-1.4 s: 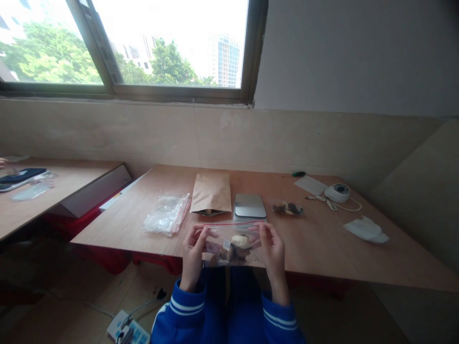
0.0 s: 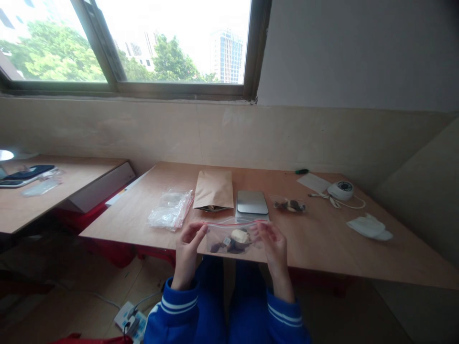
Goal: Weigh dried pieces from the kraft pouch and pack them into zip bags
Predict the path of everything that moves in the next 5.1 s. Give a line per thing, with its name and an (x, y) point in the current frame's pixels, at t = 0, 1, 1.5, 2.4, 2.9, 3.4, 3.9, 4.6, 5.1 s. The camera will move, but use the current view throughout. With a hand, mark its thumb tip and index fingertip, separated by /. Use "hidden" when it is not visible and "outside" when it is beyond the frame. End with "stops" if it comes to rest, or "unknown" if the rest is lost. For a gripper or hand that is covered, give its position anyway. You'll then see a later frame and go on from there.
clear zip bag filled with dried pieces: (232, 240) (233, 241) (231, 240) (230, 237) (232, 239) (235, 242) (237, 248) (233, 247) (237, 249)
left hand: (206, 227)/(205, 225) (207, 228)/(206, 232) (204, 227)/(207, 228) (208, 225)/(210, 226) (212, 226)/(211, 228) (215, 228)/(214, 231) (216, 231)/(216, 235) (213, 235)/(214, 234) (218, 238)/(216, 239)
right hand: (258, 225)/(256, 226) (257, 224)/(256, 227) (256, 223)/(255, 228) (255, 222)/(253, 221) (252, 226)/(252, 226) (259, 230)/(258, 233) (260, 239)/(253, 234) (251, 232)/(250, 237) (256, 234)/(256, 240)

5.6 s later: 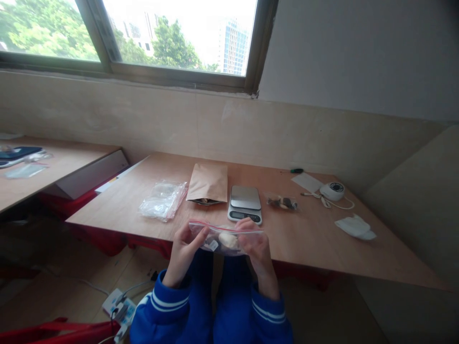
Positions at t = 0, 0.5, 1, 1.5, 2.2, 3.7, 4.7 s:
clear zip bag filled with dried pieces: (226, 240) (229, 242) (230, 242) (229, 241) (227, 239) (225, 238) (287, 213)
left hand: (207, 228)/(208, 227) (211, 229)/(211, 230) (216, 230)/(214, 226) (215, 231)/(212, 231) (217, 229)/(216, 232) (223, 227)/(222, 230) (184, 213)/(196, 218)
right hand: (239, 236)/(237, 234) (245, 233)/(247, 239) (241, 233)/(239, 230) (239, 229)/(239, 235) (233, 227)/(232, 230) (227, 224)/(227, 230) (303, 202)/(310, 206)

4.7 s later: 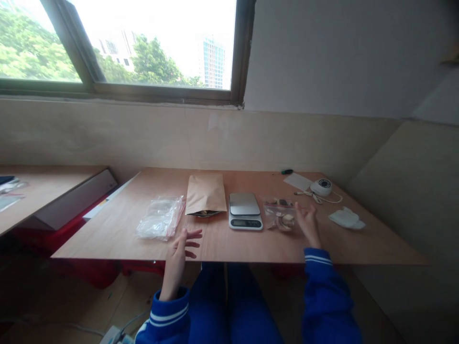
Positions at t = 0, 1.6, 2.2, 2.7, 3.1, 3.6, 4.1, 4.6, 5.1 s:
small bunch of dried brown slices: hidden hidden (228, 205) (244, 203) (249, 203) stops
left hand: (188, 229)/(200, 232) (208, 204)/(210, 198) (202, 196)/(203, 191) (195, 197)/(196, 193) (198, 199)/(198, 195) (205, 208)/(207, 202) (204, 210)/(205, 204) (196, 203)/(196, 199) (192, 209)/(194, 204)

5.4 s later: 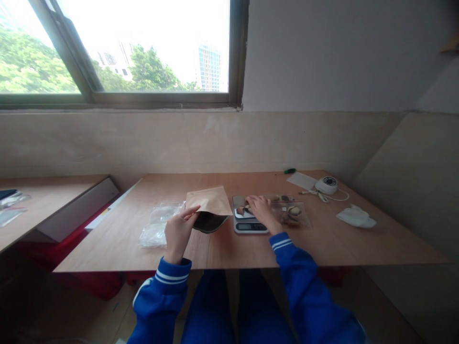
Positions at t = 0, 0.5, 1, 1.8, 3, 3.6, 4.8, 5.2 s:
dark dried slice: hidden hidden hidden hidden (242, 197) (254, 195) stops
left hand: (196, 212)/(198, 207) (200, 208)/(201, 204) (206, 215)/(205, 210) (209, 215)/(208, 209) (193, 211)/(194, 207) (194, 212)/(195, 208) stops
right hand: (249, 200)/(246, 200) (231, 210)/(221, 219) (206, 219)/(202, 214) (213, 224)/(213, 219) (243, 201)/(242, 190) (252, 200)/(252, 192) (253, 192)/(254, 192) (253, 196)/(254, 197)

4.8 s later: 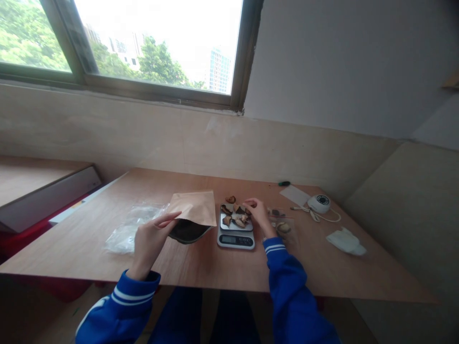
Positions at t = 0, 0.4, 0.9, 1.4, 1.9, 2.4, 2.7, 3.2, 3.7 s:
clear zip bag with red seal: hidden hidden hidden hidden hidden (142, 228) (142, 228) (200, 229) (204, 225)
curled dried brown slice: (230, 199) (230, 199) (230, 199) (232, 198) (254, 241) (270, 255) stops
left hand: (176, 220)/(178, 214) (177, 219)/(179, 214) (180, 221)/(181, 215) (181, 223)/(183, 217) (176, 224)/(180, 219) (151, 236)/(151, 231) (136, 222)/(134, 216) (182, 230)/(181, 224) (203, 229)/(203, 233)
right hand: (243, 202)/(245, 203) (243, 206)/(244, 207) (237, 196)/(234, 191) (230, 198)/(229, 196) (258, 243)/(254, 239) (272, 251)/(268, 248) (251, 252)/(245, 252) (226, 233)/(225, 241) (238, 221)/(237, 213)

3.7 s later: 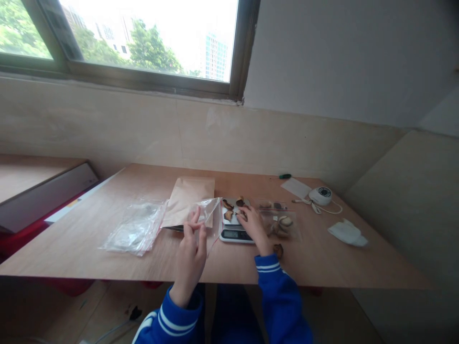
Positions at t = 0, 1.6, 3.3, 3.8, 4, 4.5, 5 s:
clear zip bag with red seal: (205, 222) (206, 230) (209, 237) (208, 237) (210, 239) (213, 243) (221, 262)
small bunch of dried brown slices: (241, 212) (205, 233) (210, 237) (207, 240) (209, 243) (213, 244) (222, 265)
dark dried slice: (240, 203) (240, 203) hidden (237, 206) (237, 208) (223, 218) hidden
left hand: (205, 226)/(204, 230) (190, 229)/(189, 228) (192, 228)/(190, 233) (188, 229)/(187, 236) (188, 229)/(188, 236) (195, 227)/(194, 233) (207, 233)/(207, 240)
right hand: (239, 215)/(238, 208) (228, 212)/(225, 203) (222, 208)/(212, 202) (240, 208)/(233, 204) (241, 207)/(235, 205) (230, 215)/(226, 212) (242, 238)/(234, 233)

